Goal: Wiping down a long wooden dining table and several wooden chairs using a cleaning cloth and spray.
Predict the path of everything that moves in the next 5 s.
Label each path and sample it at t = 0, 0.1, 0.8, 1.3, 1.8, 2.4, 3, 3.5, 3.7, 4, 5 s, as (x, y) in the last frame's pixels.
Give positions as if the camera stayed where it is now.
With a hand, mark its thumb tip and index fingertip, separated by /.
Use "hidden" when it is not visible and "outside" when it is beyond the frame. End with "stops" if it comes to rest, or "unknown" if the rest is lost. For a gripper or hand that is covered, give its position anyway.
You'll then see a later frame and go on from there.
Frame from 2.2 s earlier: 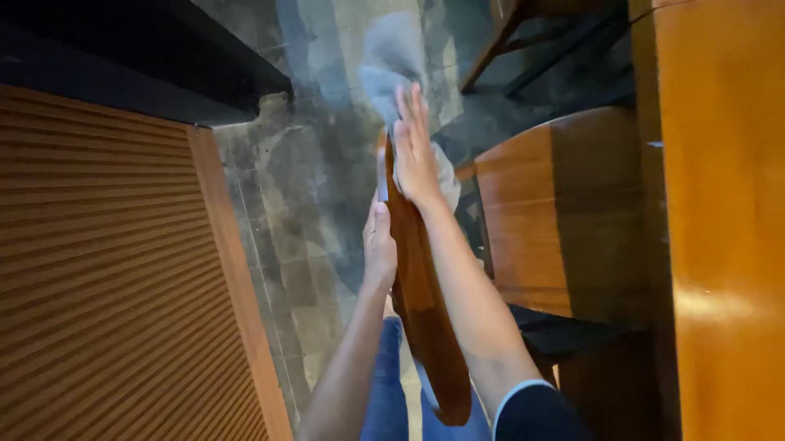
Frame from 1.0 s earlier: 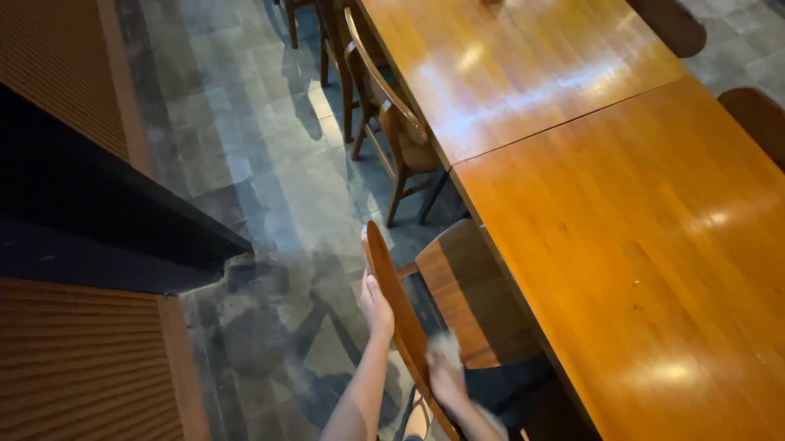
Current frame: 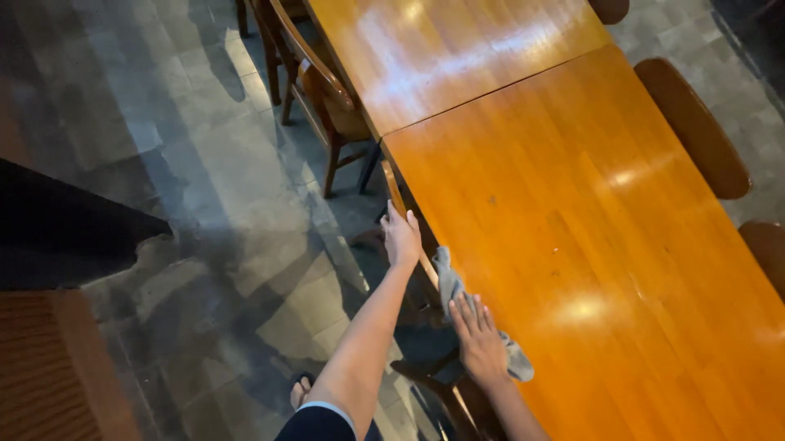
grey cleaning cloth: (472, 312) (475, 308) (416, 174) (511, 406) (539, 277) (553, 285) (609, 280) (445, 203) (510, 200) (503, 135) (475, 177)
wooden chair with oval backrest: (415, 263) (416, 261) (427, 298) (427, 298) (427, 298) (427, 298) hidden hidden hidden hidden hidden
left hand: (411, 211)/(387, 201) (412, 208)/(389, 197) (338, 288)/(348, 274) (335, 308)/(352, 292) (324, 304)/(337, 288) (334, 306)/(336, 289) (351, 211)/(322, 196) (357, 199)/(333, 182) (350, 200)/(328, 184) (358, 200)/(334, 182) (355, 205)/(333, 186)
right hand: (467, 330)/(455, 300) (468, 331)/(454, 300) (410, 208)/(413, 183) (529, 400)/(519, 378) (552, 298)/(553, 281) (518, 278)/(547, 257) (555, 317)/(561, 287) (436, 224)/(437, 187) (449, 258)/(439, 222) (475, 131)/(493, 98) (457, 196)/(468, 167)

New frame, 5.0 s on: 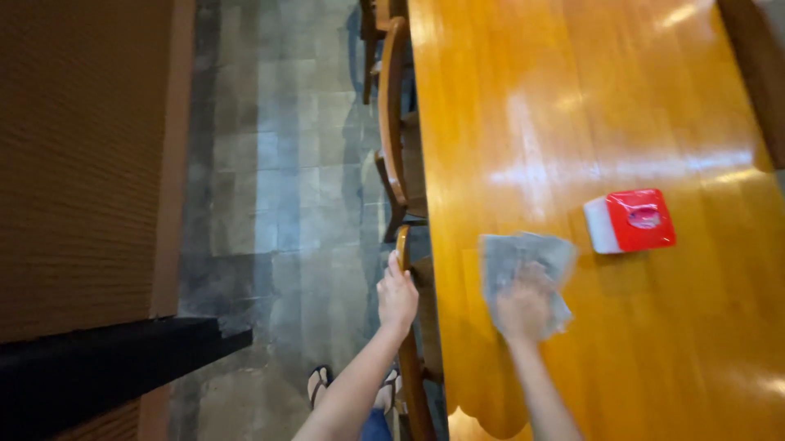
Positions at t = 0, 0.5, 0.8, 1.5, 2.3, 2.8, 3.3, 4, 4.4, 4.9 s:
grey cleaning cloth: (527, 276) (472, 199) (475, 251) (555, 206) (614, 426) (559, 215) (553, 280) (663, 332) (465, 322) (674, 398)
right hand: (505, 289)/(523, 264) (463, 212)/(461, 185) (475, 265)/(469, 237) (539, 214)/(558, 190) (587, 424)/(619, 424) (537, 221)/(562, 200) (527, 281)/(556, 263) (639, 326)/(665, 319) (452, 345)/(452, 309) (644, 393)/(683, 395)

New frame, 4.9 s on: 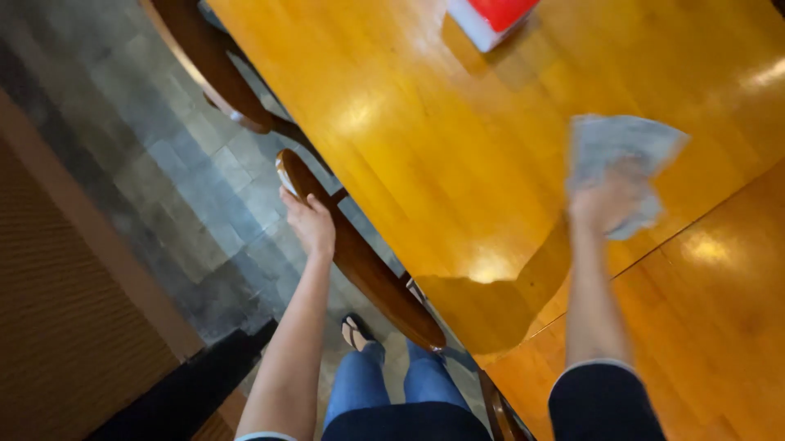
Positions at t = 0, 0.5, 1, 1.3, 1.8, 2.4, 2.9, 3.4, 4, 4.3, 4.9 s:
grey cleaning cloth: (619, 165) (618, 252) (569, 234) (686, 147) (381, 175) (482, 283) (379, 91) (400, 86) (444, 151) (380, 208) (434, 230)
wooden chair with oval backrest: (364, 260) (364, 260) (364, 260) (364, 260) (363, 268) (348, 262) (334, 246) (307, 223) (317, 235) stops
left hand: (309, 193)/(279, 184) (310, 192)/(281, 181) (306, 198)/(276, 190) (316, 197)/(286, 189) (311, 204)/(276, 190) (267, 240)/(235, 229) (239, 250)/(211, 242) (207, 239)/(180, 229) (212, 248)/(187, 236) (216, 242)/(189, 232) (215, 241)/(189, 230)
right hand: (592, 178)/(626, 158) (592, 269)/(622, 238) (560, 259)/(571, 215) (636, 137)/(691, 130) (382, 205)/(367, 167) (463, 308)/(468, 272) (360, 118)/(351, 100) (380, 122)/(380, 104) (429, 168)/(423, 153) (386, 229)/(378, 214) (438, 246)/(427, 228)

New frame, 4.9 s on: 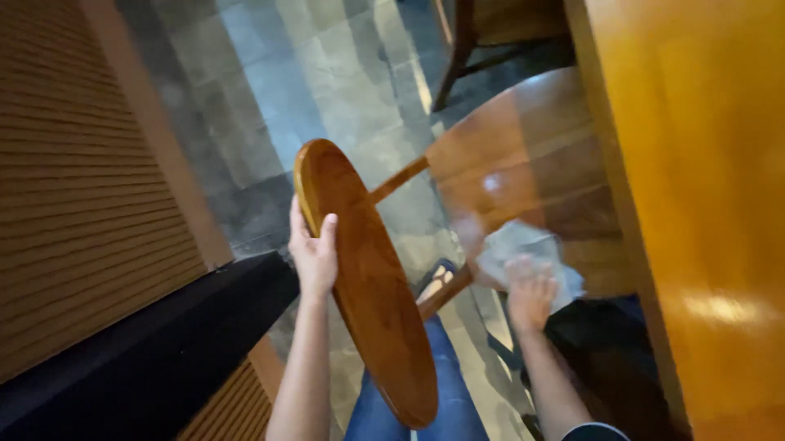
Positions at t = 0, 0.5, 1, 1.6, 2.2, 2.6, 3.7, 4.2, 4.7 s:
grey cleaning cloth: (527, 261) (480, 172) (403, 296) (404, 291) (420, 245) (436, 248) (518, 171) (587, 298) (536, 108)
wooden chair with oval backrest: (444, 239) (439, 233) (457, 262) (455, 272) (462, 240) (478, 228) (543, 221) (548, 206) (548, 206)
left hand: (329, 216)/(298, 192) (330, 206)/(309, 184) (360, 219)/(350, 199) (337, 247)/(349, 210) (362, 194)/(379, 197) (390, 172)/(378, 156) (509, 152)/(460, 103) (489, 172)/(474, 151) (440, 211)/(435, 192)
right hand: (525, 279)/(521, 257) (473, 196)/(457, 182) (413, 310)/(415, 277) (393, 300)/(404, 260) (408, 257)/(419, 235) (422, 250)/(433, 232) (508, 198)/(520, 159) (584, 321)/(586, 280) (532, 103)/(550, 66)

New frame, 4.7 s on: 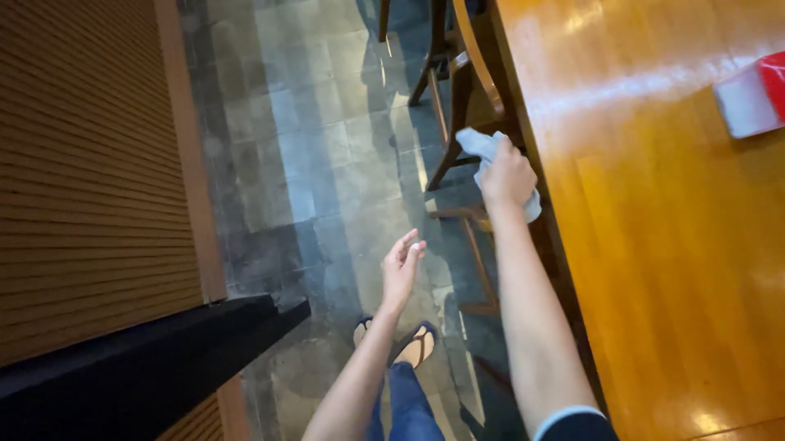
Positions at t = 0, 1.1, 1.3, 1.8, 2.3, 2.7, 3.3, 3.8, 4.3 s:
grey cleaning cloth: (494, 169) (510, 196) (530, 174) (529, 297) (530, 288) (507, 267) (609, 361) (578, 264) (532, 114)
left hand: (415, 246)/(413, 231) (346, 271)/(346, 256) (340, 274)/(339, 261) (347, 260)/(347, 246) (350, 251)/(352, 238) (398, 234)/(402, 221) (444, 152)/(430, 117) (457, 133)/(417, 104) (522, 242)/(487, 201)
right hand: (491, 165)/(505, 138) (492, 198)/(495, 198) (508, 181)/(512, 178) (506, 301)/(507, 289) (510, 291)/(513, 291) (513, 283)/(503, 256) (580, 377)/(641, 382) (533, 279)/(584, 258) (495, 141)/(523, 100)

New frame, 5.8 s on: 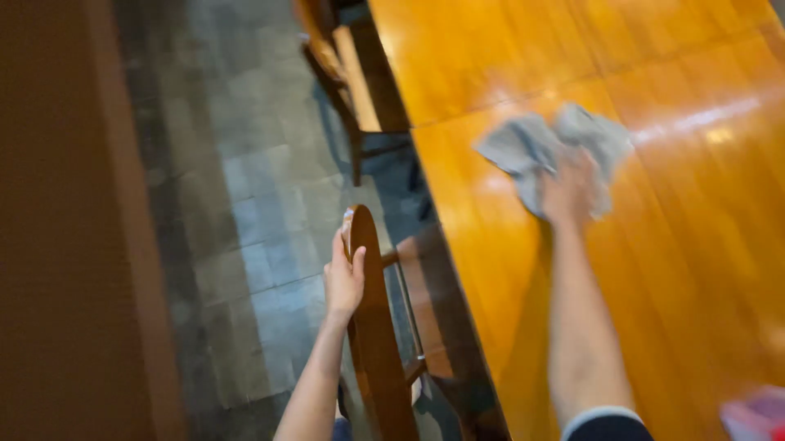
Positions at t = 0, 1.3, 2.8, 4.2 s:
grey cleaning cloth: (554, 153) (395, 192) (371, 265) (473, 209)
wooden chair with oval backrest: (405, 325) (406, 301) (425, 314) (419, 264)
left hand: (359, 247)/(337, 227) (360, 226)/(347, 199) (354, 240)/(349, 220) (332, 227)/(325, 219)
right hand: (536, 172)/(560, 148) (386, 206)/(395, 185) (367, 286)/(378, 257) (481, 231)/(476, 212)

